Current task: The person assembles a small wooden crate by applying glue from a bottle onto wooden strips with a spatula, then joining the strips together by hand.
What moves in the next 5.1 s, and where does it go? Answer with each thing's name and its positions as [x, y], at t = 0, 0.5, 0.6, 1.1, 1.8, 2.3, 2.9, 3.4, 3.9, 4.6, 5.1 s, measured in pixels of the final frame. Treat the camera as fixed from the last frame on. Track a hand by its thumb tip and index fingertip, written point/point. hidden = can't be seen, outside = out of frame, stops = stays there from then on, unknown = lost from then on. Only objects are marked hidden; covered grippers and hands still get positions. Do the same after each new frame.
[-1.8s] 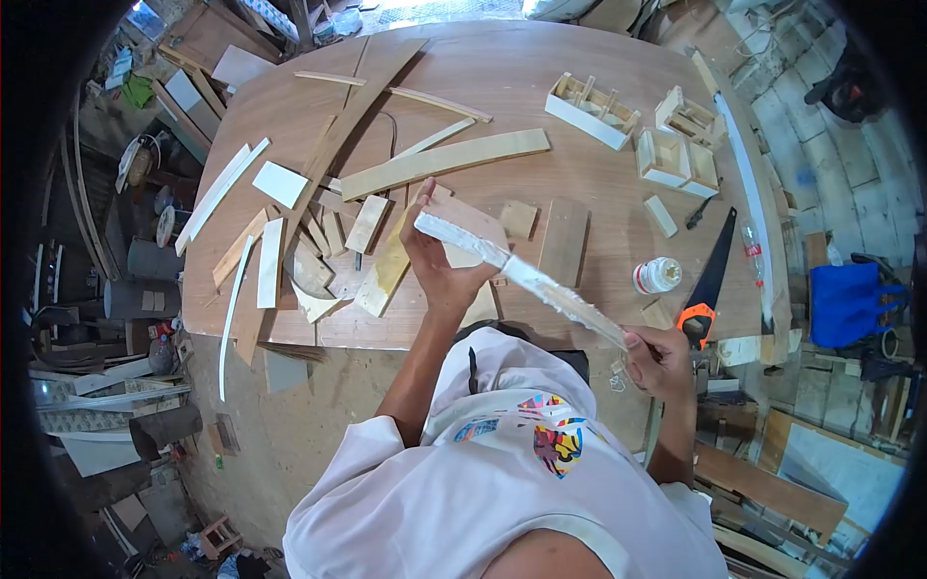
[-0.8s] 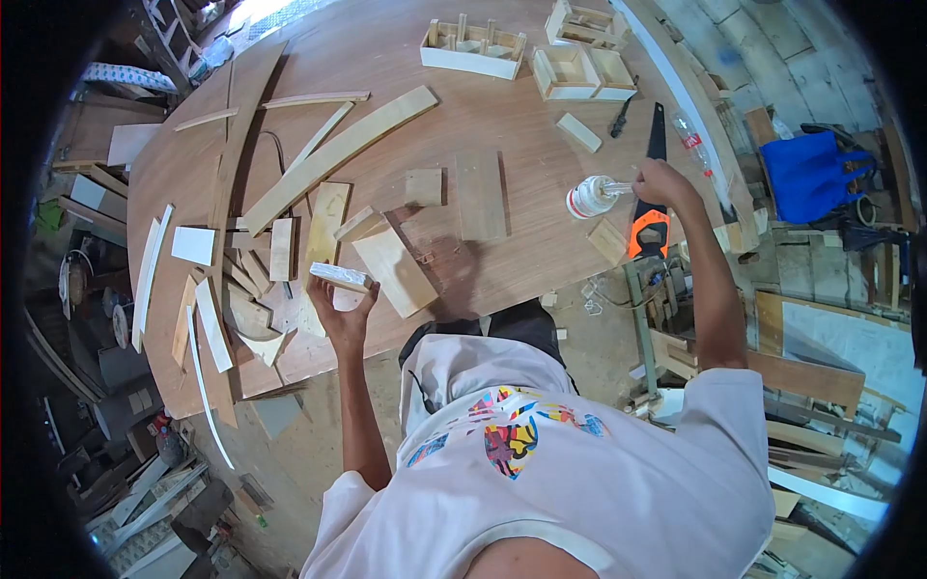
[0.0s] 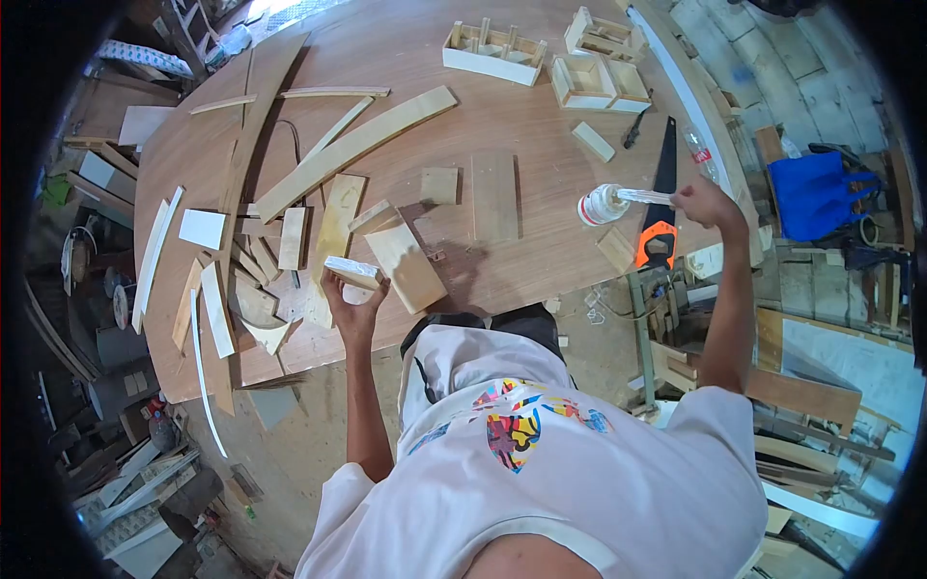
small wooden block with glued edge: [352, 272] [345, 283] [336, 297] [327, 343] [326, 334] [320, 334] [324, 325] [333, 326] [345, 326] [359, 327] [353, 326]
glue-coated wooden spatula: [646, 197] [506, 241] [473, 263] [453, 287] [445, 296] [442, 295] [443, 295] [441, 297] [450, 280] [445, 294] [449, 293]
left hand: [388, 285]/[335, 261] [378, 289]/[324, 274] [370, 301]/[317, 290] [354, 337]/[312, 340] [356, 330]/[311, 332] [349, 329]/[305, 331] [353, 321]/[309, 323] [362, 324]/[317, 325] [373, 324]/[326, 322] [389, 336]/[345, 320] [384, 333]/[340, 319]
right hand: [674, 200]/[678, 209] [556, 250]/[548, 255] [519, 271]/[510, 272] [484, 283]/[482, 278] [466, 284]/[469, 279] [464, 286]/[467, 280] [465, 286]/[469, 280] [461, 289]/[466, 283] [472, 281]/[475, 275] [484, 281]/[478, 280] [489, 280]/[483, 279]

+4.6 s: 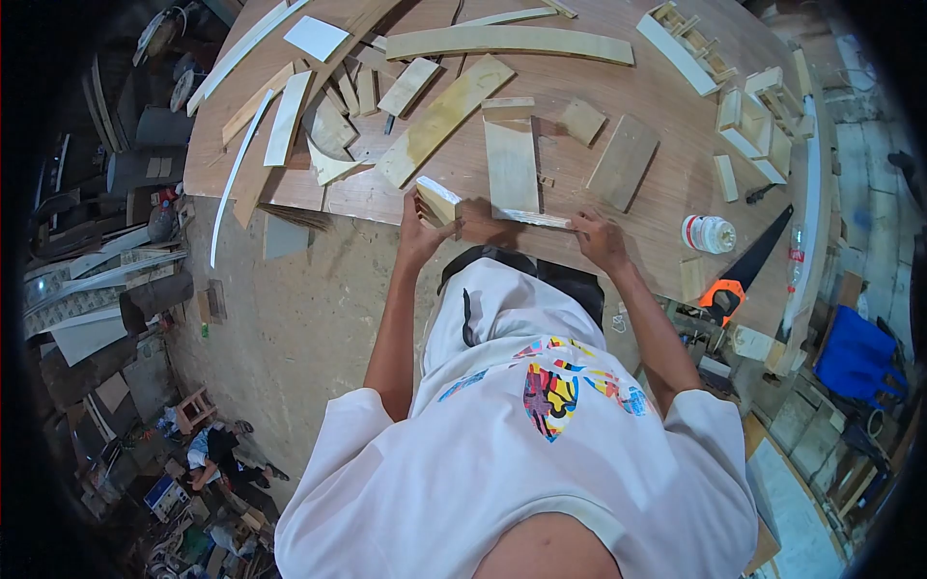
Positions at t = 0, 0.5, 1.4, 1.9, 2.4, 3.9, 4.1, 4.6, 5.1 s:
small wooden block with glued edge: [437, 200] [431, 196] [447, 174] [459, 161] [485, 142] [453, 160] [434, 183] [392, 230] [389, 220]
glue-coated wooden spatula: [536, 219] [540, 219] [747, 254] [731, 242] [733, 238] [594, 217] [574, 210] [538, 217] [537, 217]
left hand: [463, 225]/[426, 187] [460, 219]/[420, 183] [473, 193]/[437, 159] [481, 183]/[452, 147] [504, 171]/[478, 124] [479, 183]/[443, 144] [464, 200]/[423, 168] [421, 231]/[383, 222] [422, 227]/[379, 213]
right hand: [579, 229]/[574, 224] [584, 231]/[579, 226] [765, 269]/[768, 264] [748, 248]/[750, 243] [744, 243]/[745, 239] [616, 246]/[614, 238] [597, 234]/[597, 234] [574, 223]/[575, 219] [573, 221]/[573, 216]

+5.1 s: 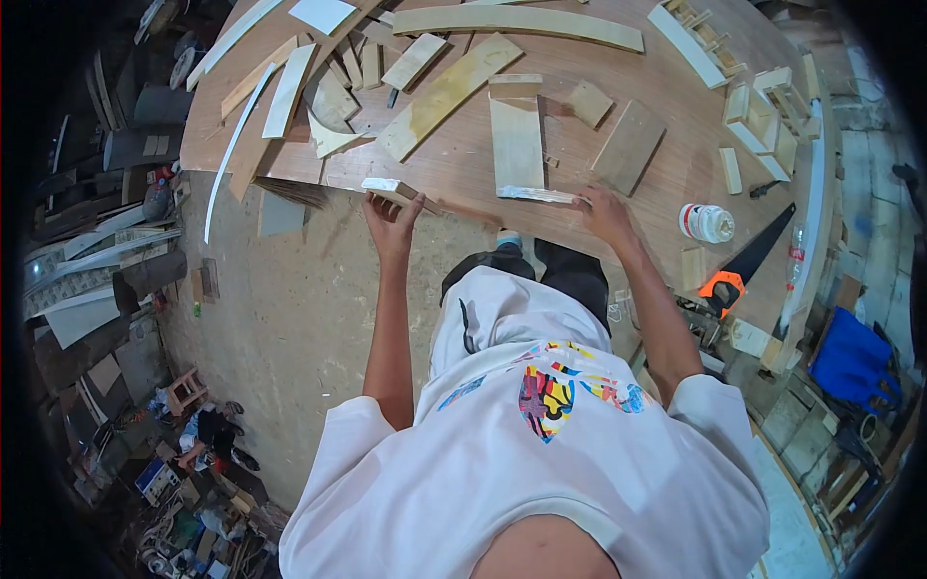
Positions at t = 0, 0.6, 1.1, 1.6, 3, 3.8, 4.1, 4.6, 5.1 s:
small wooden block with glued edge: [390, 191] [387, 197] [395, 194] [398, 197] hidden [411, 181] [405, 183] [410, 179] [414, 184]
glue-coated wooden spatula: [540, 195] [546, 191] [537, 193] [552, 192] [557, 192] [563, 194] [571, 191] stops
right hand: [577, 201]/[577, 196] [581, 195]/[581, 187] [568, 193]/[568, 186] [586, 194]/[584, 188] [588, 187]/[589, 190] [597, 196]/[593, 188] [605, 196]/[600, 188] stops

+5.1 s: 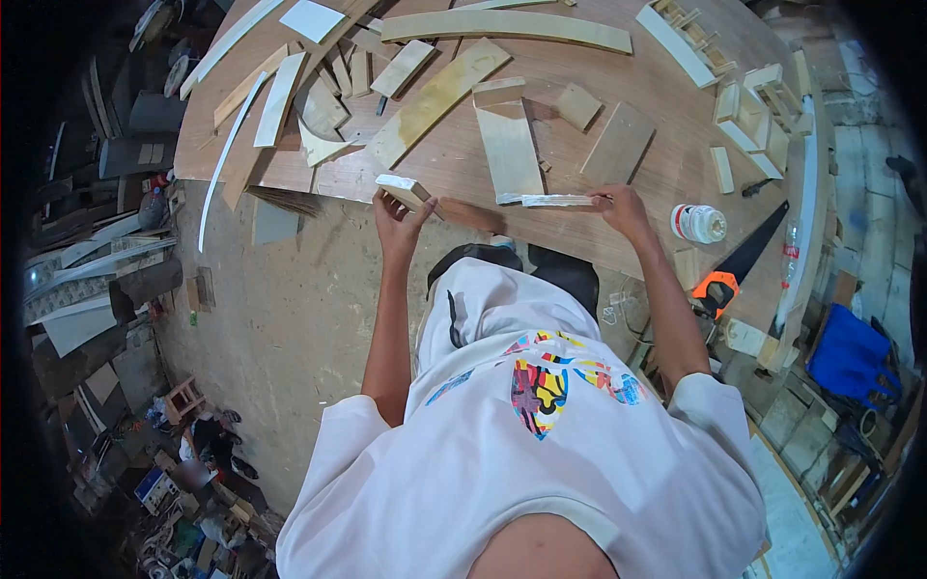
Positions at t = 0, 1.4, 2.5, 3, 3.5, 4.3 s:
small wooden block with glued edge: [403, 191] [435, 176] [445, 178] [422, 192] [419, 193] [430, 188]
glue-coated wooden spatula: [561, 200] [734, 208] [677, 227] [655, 213] [658, 217] [663, 223]
white glue bottle: [698, 223] [693, 221] [613, 204] stops
left hand: [434, 202]/[393, 182] [463, 191]/[423, 163] [471, 194]/[436, 166] [450, 207]/[412, 183] [447, 207]/[411, 183] [458, 203]/[423, 177]
right hand: [592, 201]/[590, 194] [715, 231]/[715, 223] [703, 251]/[701, 247] [688, 229]/[684, 229] [629, 203]/[625, 195] [697, 252]/[693, 249]

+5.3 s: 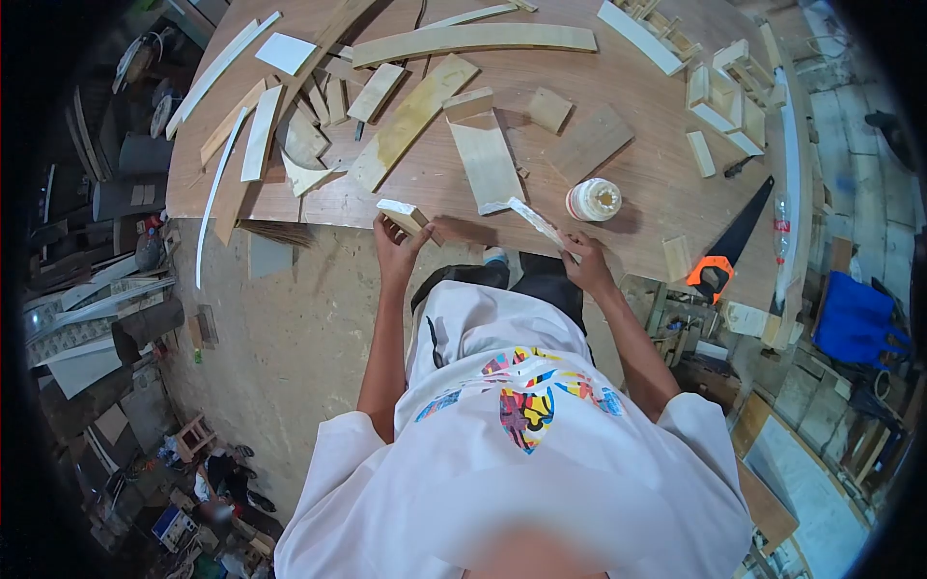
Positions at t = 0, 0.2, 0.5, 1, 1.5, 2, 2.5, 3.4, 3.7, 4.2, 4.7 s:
glue-coated wooden spatula: [542, 226] [533, 225] [545, 224] [541, 225] [539, 225] [544, 222] [548, 224] [634, 208] [646, 207] [600, 197] [630, 202]
right hand: [564, 253]/[558, 233] [554, 251]/[549, 229] [567, 247]/[559, 229] [564, 248]/[557, 229] [564, 251]/[556, 232] [563, 249]/[558, 230] [568, 251]/[562, 230] [675, 232]/[670, 231] [687, 215]/[687, 219] [620, 199]/[615, 197] [665, 207]/[660, 204]

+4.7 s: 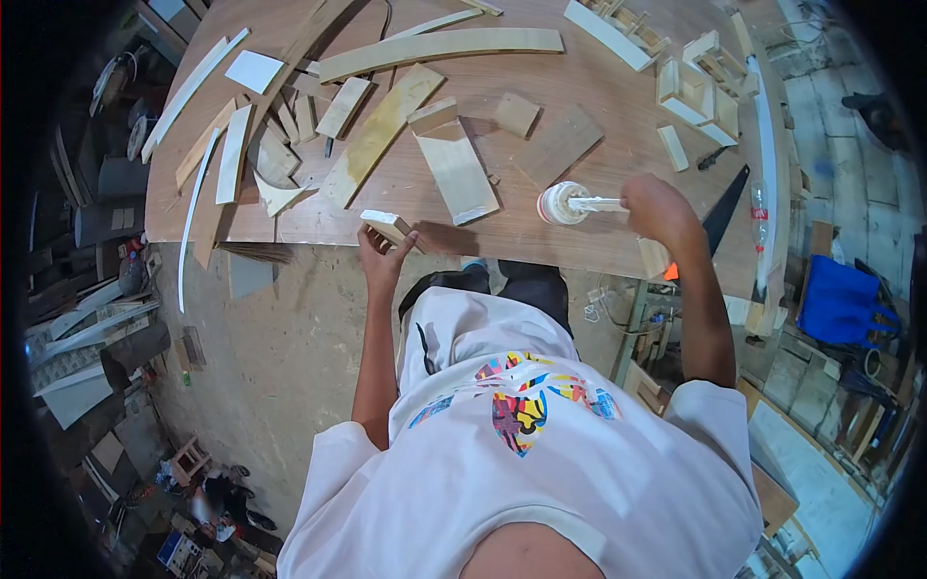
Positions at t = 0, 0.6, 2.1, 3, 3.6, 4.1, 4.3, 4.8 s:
glue-coated wooden spatula: [600, 204] [518, 230] [513, 229] [525, 228] [516, 227] [517, 228] [521, 228] [526, 226]
right hand: [636, 207]/[630, 204] [554, 256]/[544, 236] [541, 253]/[536, 246] [549, 248]/[541, 248] [541, 246]/[534, 247] [543, 245]/[535, 247] [545, 246]/[538, 246] [549, 245]/[541, 243]

